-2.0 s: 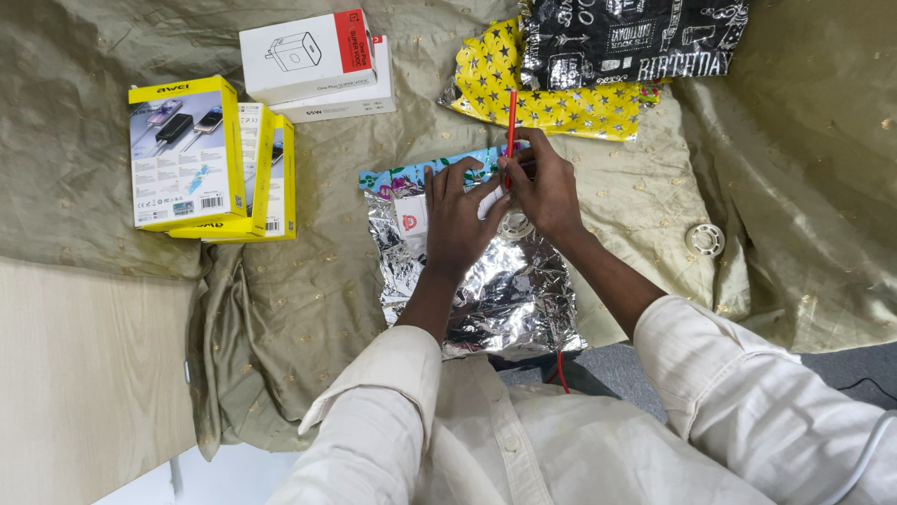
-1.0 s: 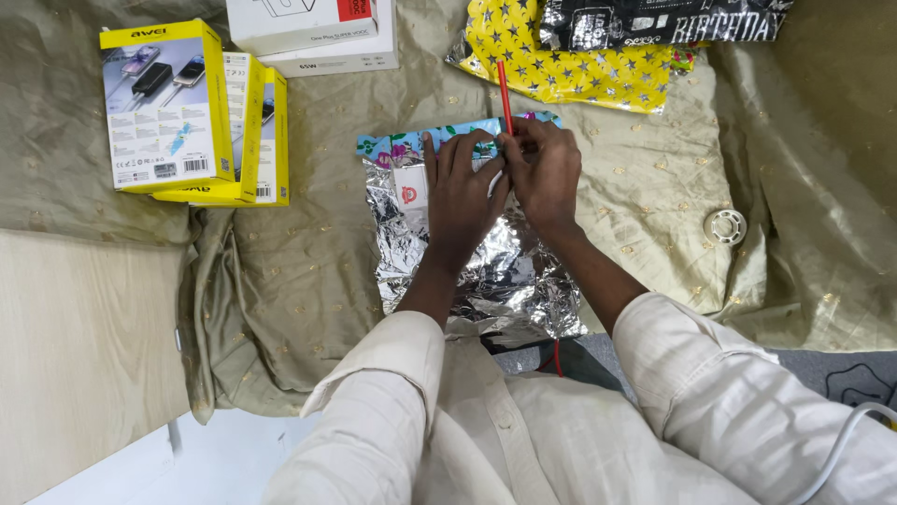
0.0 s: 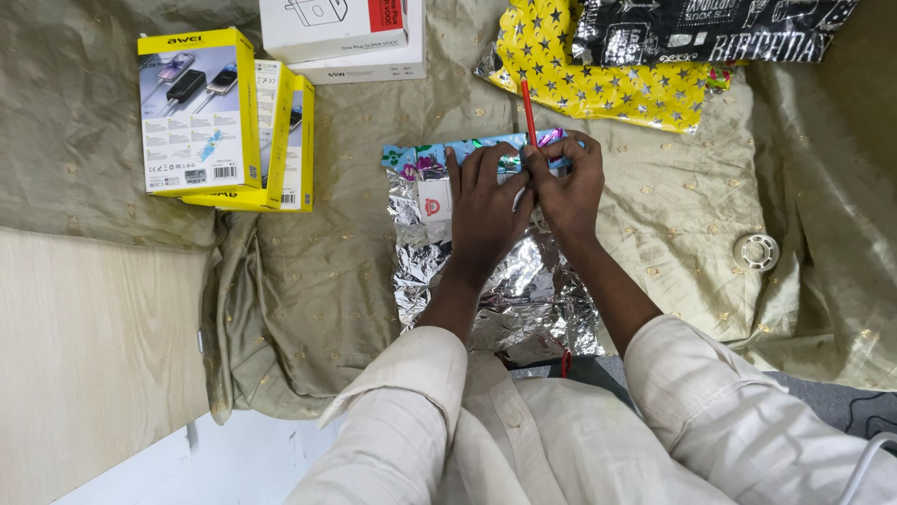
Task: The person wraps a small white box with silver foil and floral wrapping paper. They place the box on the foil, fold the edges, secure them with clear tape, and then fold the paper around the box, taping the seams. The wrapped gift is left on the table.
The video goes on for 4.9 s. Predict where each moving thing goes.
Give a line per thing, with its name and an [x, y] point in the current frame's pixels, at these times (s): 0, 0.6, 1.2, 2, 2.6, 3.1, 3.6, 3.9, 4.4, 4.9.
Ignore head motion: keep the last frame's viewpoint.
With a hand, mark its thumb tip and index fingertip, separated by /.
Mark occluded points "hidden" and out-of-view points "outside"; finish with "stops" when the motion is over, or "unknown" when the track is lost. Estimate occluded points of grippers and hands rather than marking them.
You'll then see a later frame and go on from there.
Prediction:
red pencil: [530, 115] [532, 125] [534, 129] [625, 118] [643, 164] [636, 173] stops
left hand: [533, 192]/[529, 175] [530, 189]/[528, 169] [528, 191]/[528, 167] [545, 194]/[537, 160] [550, 198]/[537, 163] [545, 202]/[534, 167] [546, 210]/[534, 168] [544, 209]/[528, 168] [542, 226]/[533, 211] [530, 237]/[516, 200]
right hand: [528, 151]/[541, 159] [530, 151]/[543, 160] [531, 153]/[544, 159] [619, 146]/[626, 157] [646, 183]/[652, 175] [572, 190]/[570, 192] [553, 172]/[567, 173] [543, 178]/[570, 179] [542, 177]/[569, 173] [544, 196]/[562, 176]

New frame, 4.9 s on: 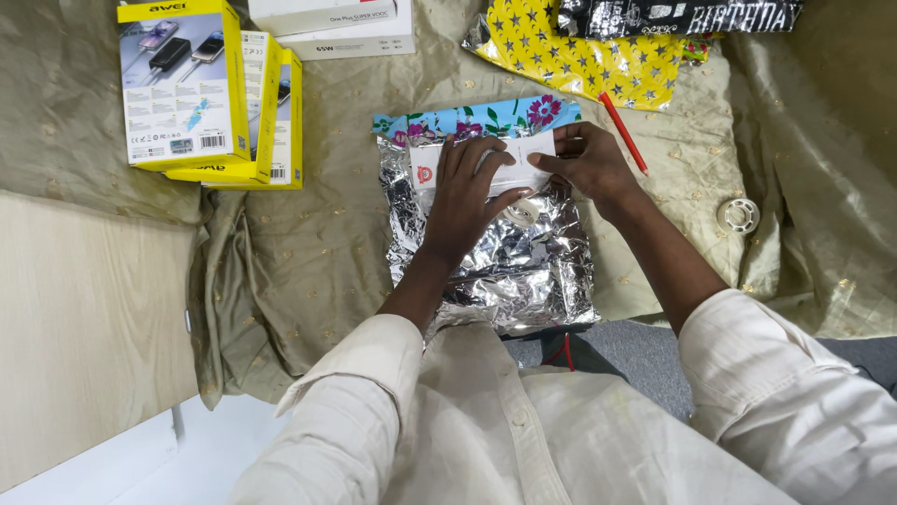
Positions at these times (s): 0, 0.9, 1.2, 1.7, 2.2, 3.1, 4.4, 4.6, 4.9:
clear tape roll: [523, 212] [522, 158] [534, 181] [527, 199] [570, 187] [488, 245] [471, 199] [459, 188] [455, 182]
left hand: [522, 196]/[508, 159] [506, 123]/[503, 107] [515, 143]/[511, 123] [496, 159]/[495, 139] [475, 183]/[453, 130] [454, 194]/[439, 147] [443, 172]/[436, 145] [429, 167]/[433, 148] [428, 155]/[429, 128]
right hand: [533, 160]/[550, 142] [519, 124]/[526, 116] [526, 133]/[517, 154] [513, 171]/[507, 175] [556, 153]/[550, 158] [494, 267]/[483, 219] [469, 161]/[472, 172] [462, 155]/[454, 160] [456, 150]/[448, 158]

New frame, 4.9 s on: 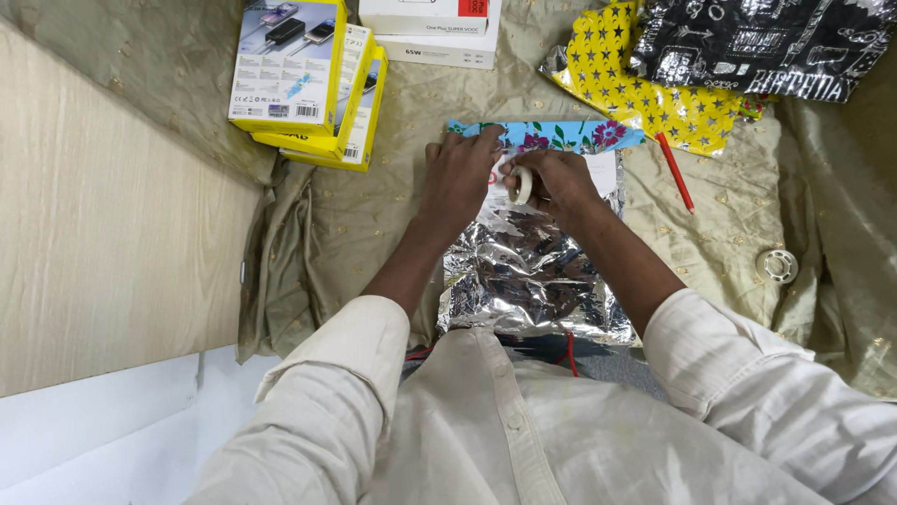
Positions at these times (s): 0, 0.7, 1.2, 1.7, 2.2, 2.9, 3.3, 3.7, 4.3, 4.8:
clear tape roll: [520, 185] [512, 174] [510, 176] [496, 173] stops
left hand: [494, 156]/[501, 131] [497, 168]/[500, 137] [494, 146]/[500, 142] [493, 148]/[499, 134] [485, 164]/[496, 134] [494, 150]/[501, 137] [490, 147]/[508, 111] [492, 150]/[502, 136] [497, 199]/[504, 147] [501, 196]/[498, 147]
right hand: [521, 157]/[511, 163] [512, 149]/[508, 155] [511, 152]/[504, 157] [504, 150]/[537, 144] [495, 162]/[536, 136] [502, 161]/[518, 150] [502, 165]/[521, 148] [504, 165]/[525, 151] [507, 150]/[524, 154] [502, 165]/[529, 150]

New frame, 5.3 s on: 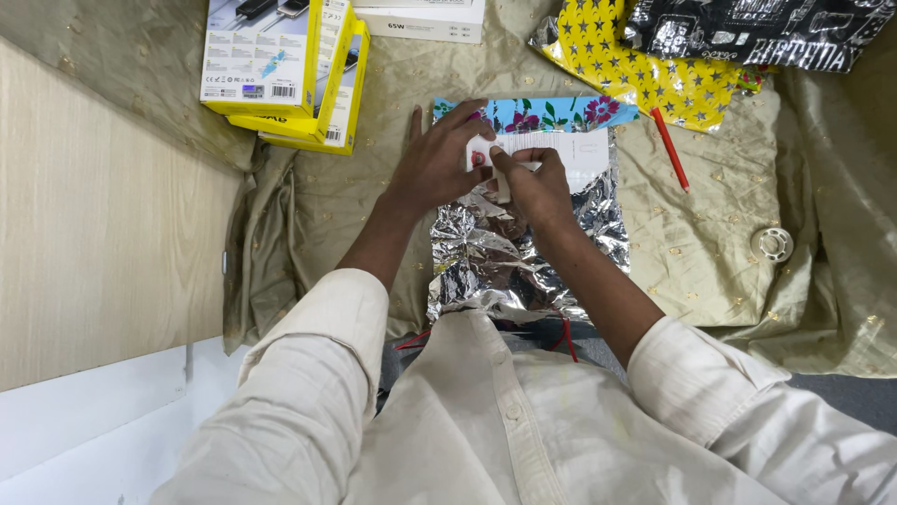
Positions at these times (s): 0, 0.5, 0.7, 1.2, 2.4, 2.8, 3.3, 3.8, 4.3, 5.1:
red pencil: [671, 149] [671, 149] [666, 148] [686, 100] [516, 79] [509, 72] [494, 69] [487, 69] [547, 43] [523, 72]
left hand: [485, 169]/[485, 136] [497, 151]/[482, 134] [496, 151]/[481, 135] [487, 149]/[472, 126] [489, 148]/[469, 138] [488, 146]/[471, 138] [484, 139]/[470, 113] [478, 134]/[471, 110] [494, 138]/[476, 106] [497, 151]/[481, 117]
right hand: [497, 153]/[517, 159] [538, 164]/[542, 170] [651, 145]/[660, 136] [678, 127]/[683, 113] [507, 94]/[510, 94] [500, 92]/[505, 91] [491, 90]/[495, 87] [489, 91]/[491, 87] [546, 64]/[546, 79] [501, 122]/[527, 93]

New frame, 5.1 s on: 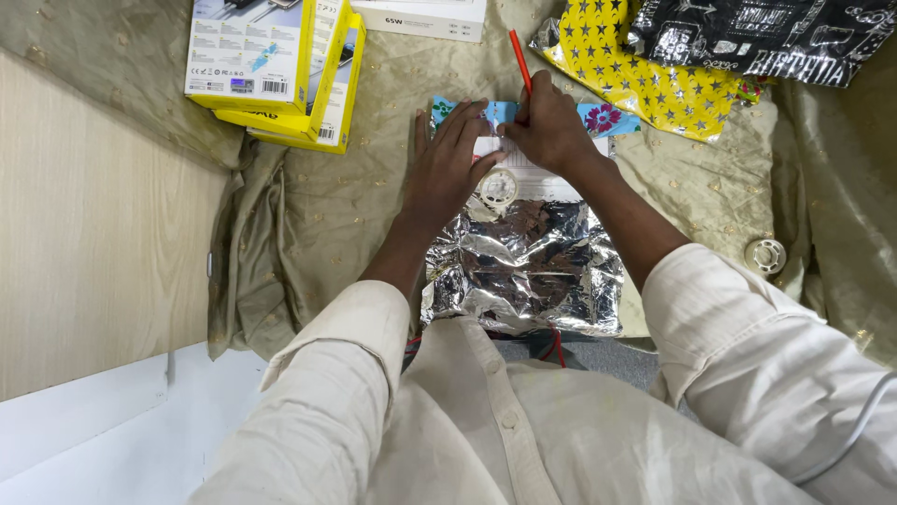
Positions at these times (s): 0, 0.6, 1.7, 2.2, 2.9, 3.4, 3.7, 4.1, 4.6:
red pencil: [528, 81] [518, 80] [593, 66] [695, 151] [709, 159] stops
small white box with red logo: [540, 166] [533, 163] [524, 149] [540, 151] [543, 165] [551, 158] [545, 155] [541, 150] [551, 149]
blue floral wrapping paper with silver foil backing: [526, 216] [523, 213] [521, 203] [532, 205] [536, 217] [547, 211] stops
clear tape roll: [496, 187] [496, 187] [496, 187] [542, 138] [578, 157] [614, 167] [627, 159] [614, 157] [570, 201]
left hand: [500, 158]/[485, 124] [499, 152]/[480, 136] [489, 166]/[467, 148] [528, 115]/[519, 100] [562, 118]/[550, 112] [548, 138]/[551, 119] [557, 177]/[562, 102] [538, 180]/[552, 104] [540, 175]/[564, 82]
right hand: [503, 130]/[530, 103] [487, 143]/[524, 87] [583, 88]/[593, 96] [692, 152]/[705, 136] [566, 121]/[556, 135] [576, 143]/[570, 157] [619, 132]/[606, 140] [577, 179]/[592, 144] [554, 235]/[546, 203]

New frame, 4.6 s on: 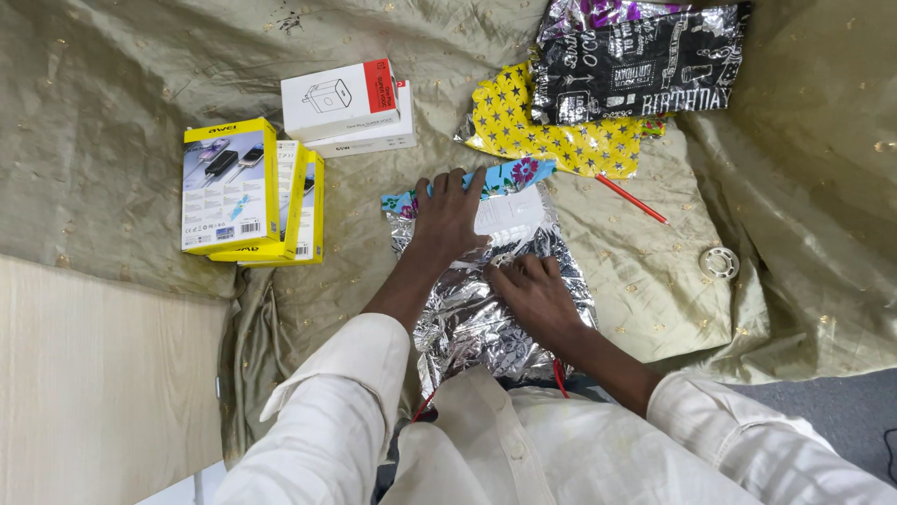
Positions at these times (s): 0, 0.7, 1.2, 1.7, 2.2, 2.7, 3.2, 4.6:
small white box with red logo: [486, 222] [481, 211] [483, 224] [475, 220] [468, 231] hidden hidden hidden
blue floral wrapping paper with silver foil backing: [493, 278] [488, 264] [486, 272] [479, 265] [470, 276] stops
clear tape roll: [502, 267] [497, 269] [502, 274] [497, 267] [489, 275] hidden hidden [476, 285]
left hand: [484, 245]/[480, 167] [476, 236]/[470, 149] [487, 241]/[476, 159] [482, 210]/[473, 152] [470, 222]/[454, 174] [473, 222]/[464, 186] [468, 223]/[466, 189] [470, 262]/[468, 189]
right hand: [508, 296]/[492, 270] [500, 295]/[494, 257] [501, 300]/[498, 260] [496, 301]/[494, 254] [490, 306]/[485, 264] [546, 224]/[569, 216] [545, 180]/[569, 198] [480, 339]/[474, 292]

